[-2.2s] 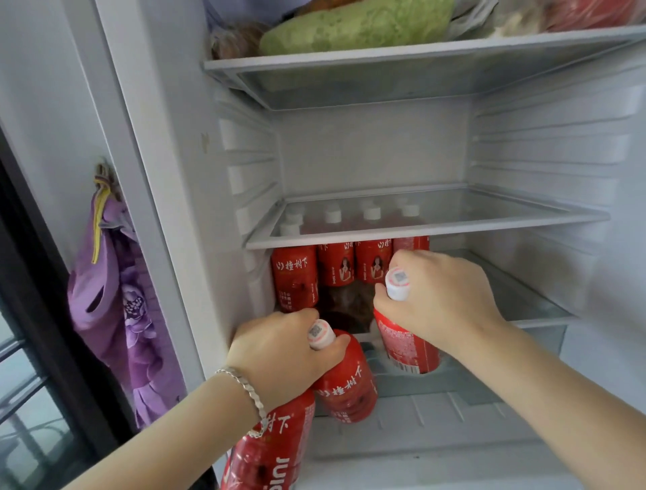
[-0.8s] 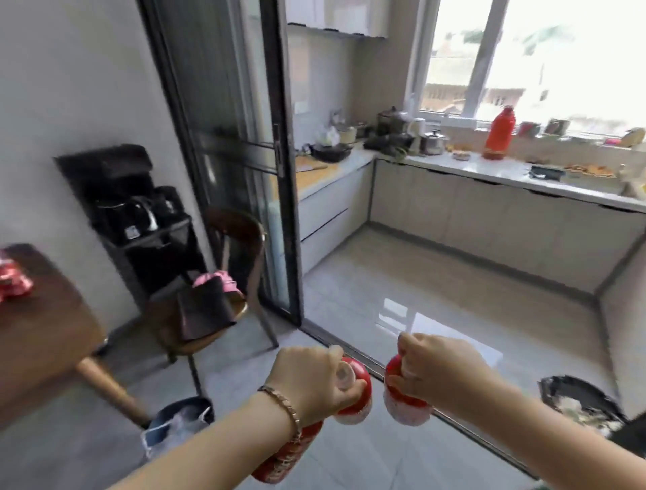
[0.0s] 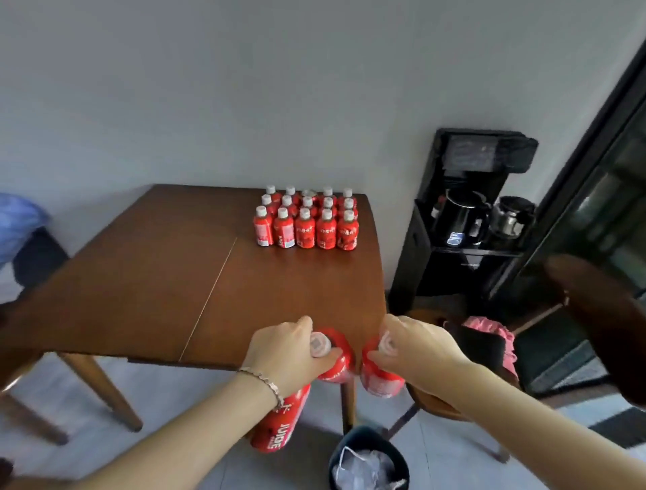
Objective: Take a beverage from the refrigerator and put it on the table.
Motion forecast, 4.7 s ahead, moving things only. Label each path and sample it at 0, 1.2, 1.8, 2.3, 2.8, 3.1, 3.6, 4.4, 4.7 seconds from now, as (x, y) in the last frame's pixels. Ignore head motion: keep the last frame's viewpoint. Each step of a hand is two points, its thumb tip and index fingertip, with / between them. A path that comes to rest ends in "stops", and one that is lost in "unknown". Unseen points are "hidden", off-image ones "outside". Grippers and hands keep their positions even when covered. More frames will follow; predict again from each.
red juice bottle with white cap: (281, 416) (243, 223) (250, 213) (253, 220) (255, 221) (255, 226) (245, 218) hidden hidden
red juice bottle with white cap: (333, 357) (274, 230) (277, 238) (276, 238) (276, 238) (276, 238) (276, 238) hidden hidden
red juice bottle with white cap: (383, 368) (291, 213) (291, 213) (291, 213) (294, 227) (296, 235) (296, 235) hidden hidden
left hand: (345, 341)/(311, 337) (278, 233)/(269, 227) (256, 215)/(249, 224) (255, 221)/(254, 230) (254, 219)/(253, 228) (255, 223)/(248, 244) (287, 245)/(274, 249) unknown
right hand: (360, 341)/(376, 327) (278, 233)/(280, 218) (266, 239)/(286, 242) (285, 262)/(299, 266) (279, 248)/(313, 247) (287, 265)/(291, 265) (303, 254)/(309, 261) unknown

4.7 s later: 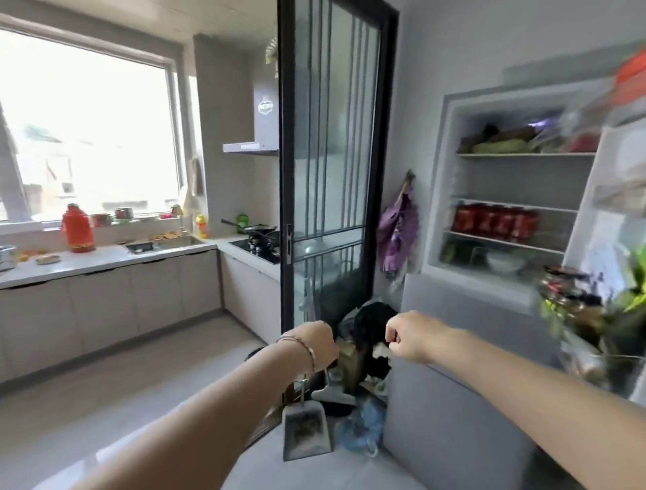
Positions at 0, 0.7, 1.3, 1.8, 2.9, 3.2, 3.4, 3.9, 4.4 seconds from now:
red juice bottle with white cap: (465, 218) (465, 218) (465, 218) (467, 216) (475, 220) (475, 221) (475, 219) (466, 226) (452, 228)
red juice bottle with white cap: (524, 224) (524, 224) (524, 224) (524, 224) (525, 222) (514, 226) (510, 225) (485, 218) (473, 218)
left hand: (334, 343)/(326, 351) (437, 230)/(437, 235) (459, 222)/(460, 225) (458, 218)/(461, 213) (487, 204)/(480, 209) (489, 205)/(482, 209) (494, 210)/(481, 211) (486, 216)/(481, 217) (476, 214)/(469, 216)
right hand: (392, 342)/(386, 342) (485, 241)/(483, 246) (478, 226)/(483, 226) (458, 217)/(475, 212) (509, 227)/(532, 225) (498, 234)/(517, 230) (494, 236)/(515, 226) (480, 235)/(488, 218) (489, 221)/(514, 222)

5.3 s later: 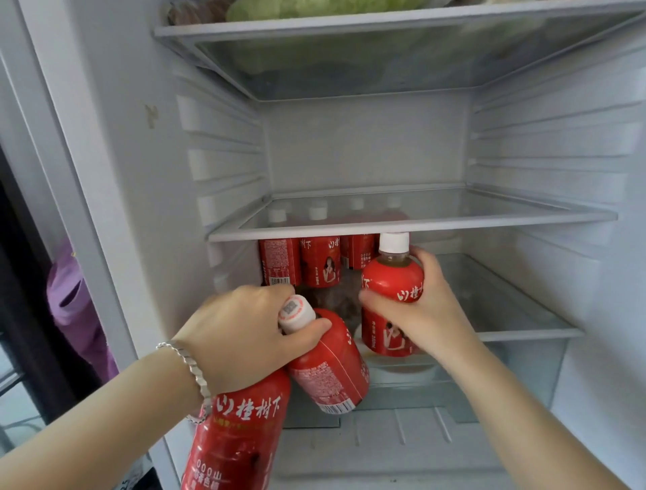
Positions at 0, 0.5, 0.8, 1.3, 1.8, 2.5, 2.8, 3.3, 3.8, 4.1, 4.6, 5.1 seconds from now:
red juice bottle with white cap: (238, 432) (230, 421) outside hidden hidden hidden hidden hidden hidden hidden hidden hidden
red juice bottle with white cap: (325, 359) (322, 358) (299, 387) hidden hidden hidden hidden hidden hidden hidden hidden hidden
red juice bottle with white cap: (392, 301) (391, 317) (377, 379) outside hidden hidden hidden hidden hidden hidden hidden hidden
left hand: (337, 322)/(302, 315) (342, 318)/(305, 309) (325, 341)/(274, 342) unknown
right hand: (352, 296)/(387, 247) (358, 260)/(384, 262) (313, 323)/(352, 317) outside unknown

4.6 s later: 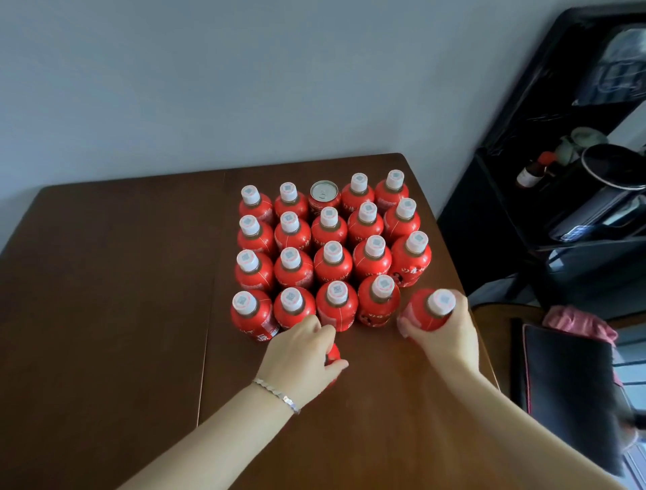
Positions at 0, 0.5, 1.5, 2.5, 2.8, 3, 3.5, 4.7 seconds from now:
red juice bottle with white cap: (325, 359) (294, 363) (253, 361) (211, 414) hidden hidden hidden hidden
red juice bottle with white cap: (426, 311) (418, 291) (414, 297) (414, 297) hidden hidden hidden hidden
left hand: (355, 349)/(327, 343) (306, 388)/(284, 368) (272, 348)/(239, 325) outside outside unknown
right hand: (400, 320)/(436, 294) (394, 309)/(446, 277) (327, 384)/(325, 367) outside unknown

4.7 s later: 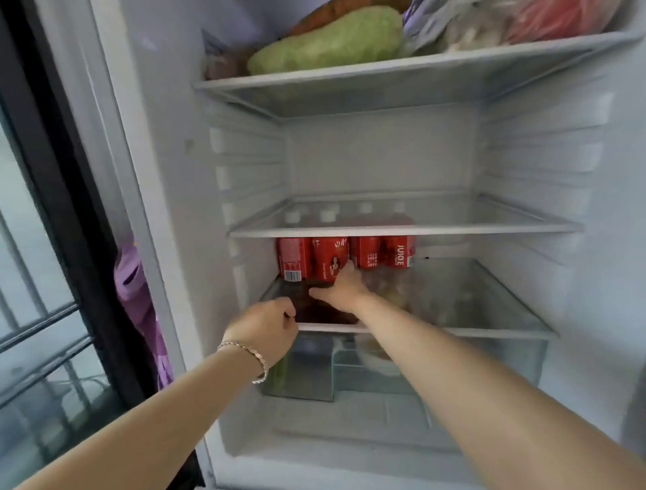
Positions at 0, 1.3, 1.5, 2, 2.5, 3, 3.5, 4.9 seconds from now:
red juice bottle with white cap: (330, 254) (315, 310) (317, 312) (318, 313) (308, 323) (253, 375) (257, 361) (260, 379)
red juice bottle with white cap: (400, 245) (396, 242) (397, 239) (380, 256) (366, 295) (317, 327) (322, 307) (321, 330)
red juice bottle with white cap: (366, 245) (366, 245) (366, 245) (366, 245) (366, 245) (366, 245) (363, 242) (371, 303)
left hand: (289, 310)/(297, 309) (328, 245)/(317, 257) (328, 244)/(318, 257) (331, 239)/(323, 251) (354, 274)/(335, 259) (329, 291)/(301, 304) (326, 262)/(296, 283) (342, 288)/(306, 298)
right hand: (303, 291)/(339, 263) (371, 265)/(392, 257) (377, 262)/(424, 244) (359, 268)/(390, 257) (344, 336)/(371, 279) (303, 374)/(314, 311) (332, 258)/(375, 242) (366, 263)/(387, 273)

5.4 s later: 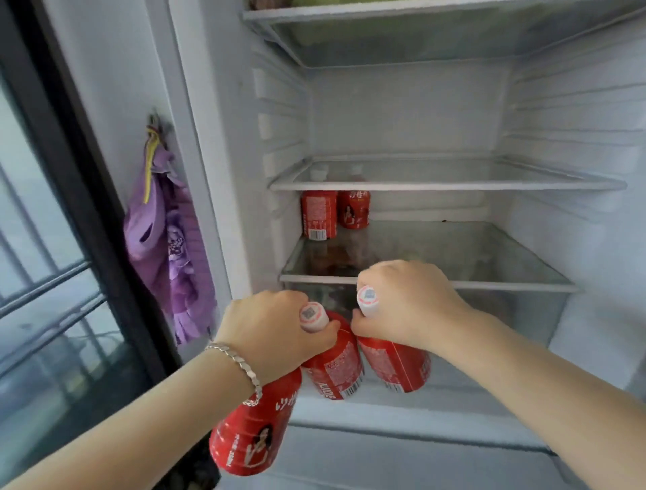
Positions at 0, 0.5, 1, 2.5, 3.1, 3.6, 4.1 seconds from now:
red juice bottle with white cap: (392, 352) outside hidden hidden hidden hidden hidden
right hand: (344, 306)/(363, 301) outside unknown

